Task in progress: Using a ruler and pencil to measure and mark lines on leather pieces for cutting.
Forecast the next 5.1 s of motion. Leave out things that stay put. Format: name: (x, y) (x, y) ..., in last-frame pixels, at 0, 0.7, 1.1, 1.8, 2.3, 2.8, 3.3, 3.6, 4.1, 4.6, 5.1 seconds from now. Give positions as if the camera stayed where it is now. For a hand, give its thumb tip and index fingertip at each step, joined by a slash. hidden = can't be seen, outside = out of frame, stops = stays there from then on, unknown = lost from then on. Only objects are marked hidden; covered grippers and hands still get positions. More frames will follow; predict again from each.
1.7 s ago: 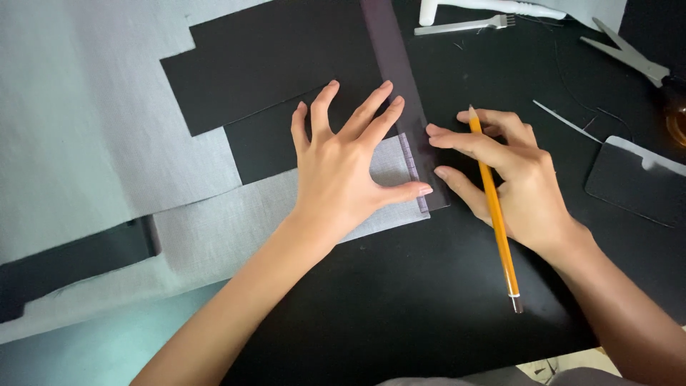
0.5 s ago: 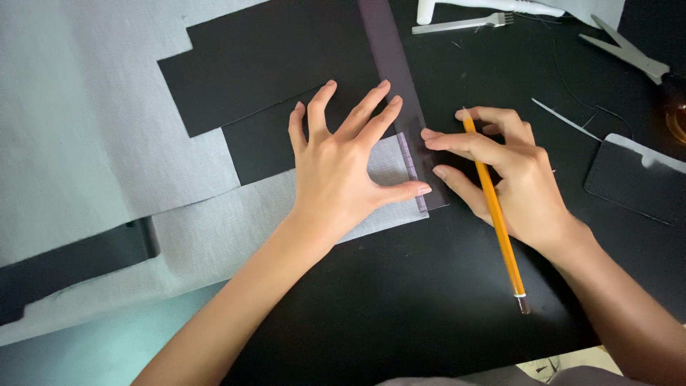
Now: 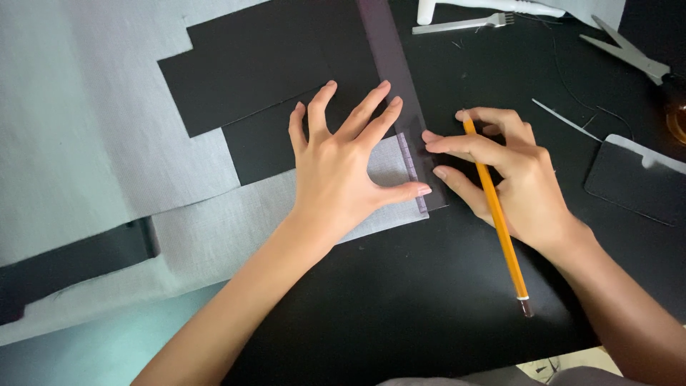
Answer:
yellow pencil: (496, 212) (495, 213) (496, 213) (499, 207) (509, 203) (571, 189) (572, 190) (566, 192) (557, 176) stops
right hand: (442, 172)/(433, 144) (440, 173)/(432, 147) (442, 173)/(433, 145) (438, 174)/(435, 137) (452, 164)/(443, 126) (484, 147)/(484, 141) (478, 146)/(481, 141) (459, 170)/(470, 158) (424, 184)/(463, 205) stops

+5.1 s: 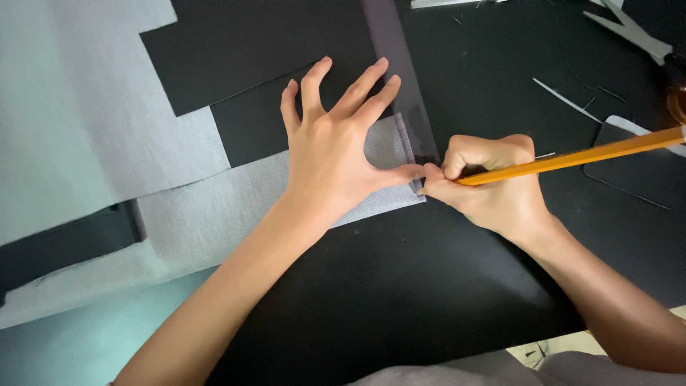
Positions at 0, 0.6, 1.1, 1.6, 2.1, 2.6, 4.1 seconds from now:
yellow pencil: (560, 162) (560, 162) (554, 167) (561, 154) (578, 158) (539, 121) (493, 104)
translucent purple ruler: (398, 74) (398, 76) (398, 74) (398, 74) (398, 71) (390, 57) (388, 50)
right hand: (421, 168)/(460, 191) (423, 166)/(459, 191) (418, 168)/(455, 192) (431, 158)/(464, 184) (468, 115)/(496, 123) (437, 98)/(453, 96) (465, 54)/(435, 87)

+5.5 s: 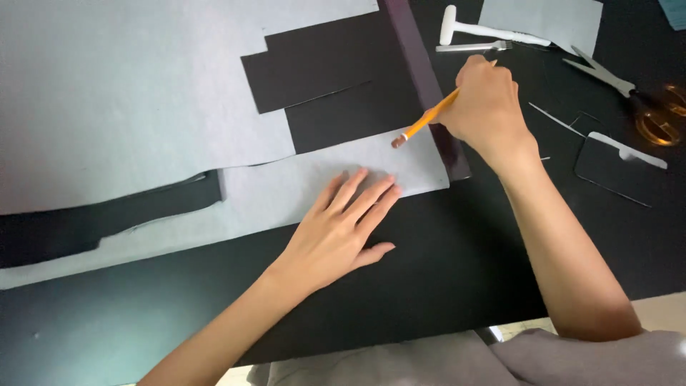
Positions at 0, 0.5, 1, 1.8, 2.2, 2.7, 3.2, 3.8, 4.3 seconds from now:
yellow pencil: (442, 106) (431, 102) (440, 97) (437, 95) (445, 112) (348, 176) (362, 208) (358, 199) (361, 204)
translucent purple ruler: (422, 77) (423, 78) (427, 78) (425, 83) (406, 87) (285, 108) (298, 107) stops
left hand: (390, 241)/(397, 190) (385, 264)/(397, 225) (369, 272)/(351, 211) (408, 244)/(395, 187) (380, 235)/(380, 194) (295, 177)/(300, 144) (303, 157)/(305, 135) (339, 218)/(307, 117) (335, 215)/(307, 123)
right hand: (436, 119)/(457, 93) (418, 124)/(459, 84) (432, 121)/(472, 73) (428, 121)/(455, 97) (421, 110)/(444, 84) (309, 162)/(344, 156) (334, 200)/(343, 184) (332, 204)/(341, 175) (337, 211)/(339, 178)

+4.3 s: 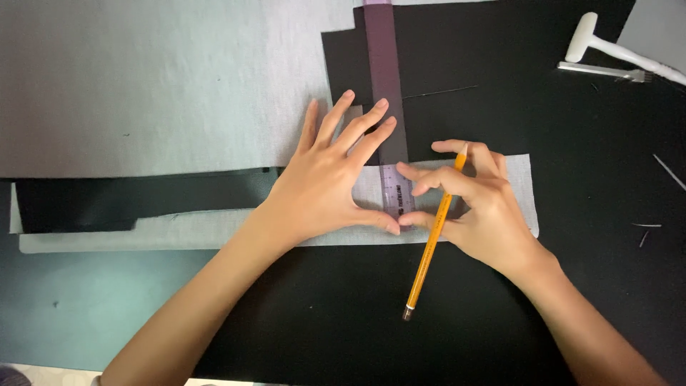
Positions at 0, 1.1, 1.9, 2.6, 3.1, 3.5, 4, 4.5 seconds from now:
yellow pencil: (436, 232) (439, 243) (442, 252) (443, 248) (442, 249) (442, 249) (442, 251) (456, 243)
translucent purple ruler: (387, 99) (401, 112) (392, 113) (389, 108) (389, 111) stops
left hand: (399, 234)/(391, 121) (382, 241)/(391, 203) (397, 233)/(383, 142) (402, 229)/(383, 122) stops
right hand: (403, 231)/(417, 195) (402, 248)/(409, 194) (405, 253)/(404, 199) (408, 248)/(408, 197) (406, 247)/(407, 198) (405, 245)/(409, 199) (405, 248)/(408, 201) (419, 237)/(422, 183)

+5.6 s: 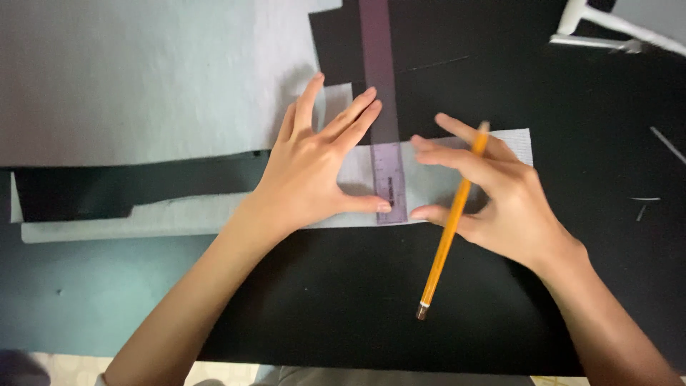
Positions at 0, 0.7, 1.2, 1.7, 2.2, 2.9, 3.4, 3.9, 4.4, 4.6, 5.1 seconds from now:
yellow pencil: (452, 220) (514, 273) (524, 262) (426, 208) (428, 207) (539, 215) (479, 241) (480, 236) (617, 62) (597, 82) (542, 137)
right hand: (414, 227)/(419, 166) (480, 251)/(484, 207) (486, 221)/(485, 181) (399, 198)/(398, 156) (400, 198)/(397, 155) (454, 151)/(419, 140) (417, 175)/(398, 164) (415, 175)/(397, 162) (652, 64)/(602, 49) (681, 82)/(659, 44) (432, 125)/(430, 115)

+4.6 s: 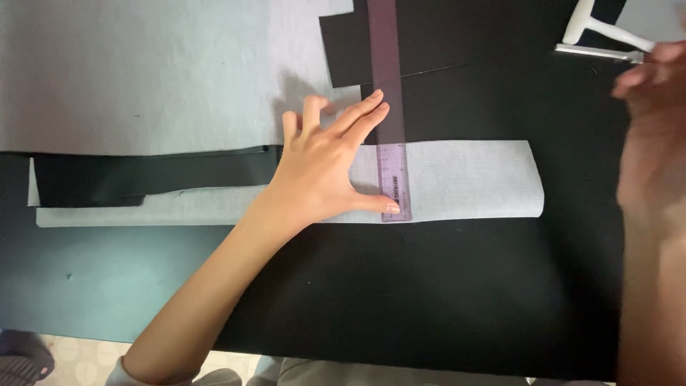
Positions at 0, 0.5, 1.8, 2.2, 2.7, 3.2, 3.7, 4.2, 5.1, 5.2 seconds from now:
yellow pencil: (602, 90) (547, 142) (525, 116) (524, 114) (525, 117) (525, 149) (458, 195) (455, 193) (651, 67) (663, 170)
right hand: (684, 93)/(663, 56) (440, 128)/(438, 119) (419, 132)/(423, 130) (421, 130)/(422, 126) (421, 131)/(422, 128) (429, 128)/(422, 121) (405, 194)/(410, 157) (403, 196)/(407, 152) (652, 65)/(604, 34) (589, 133)/(574, 108)

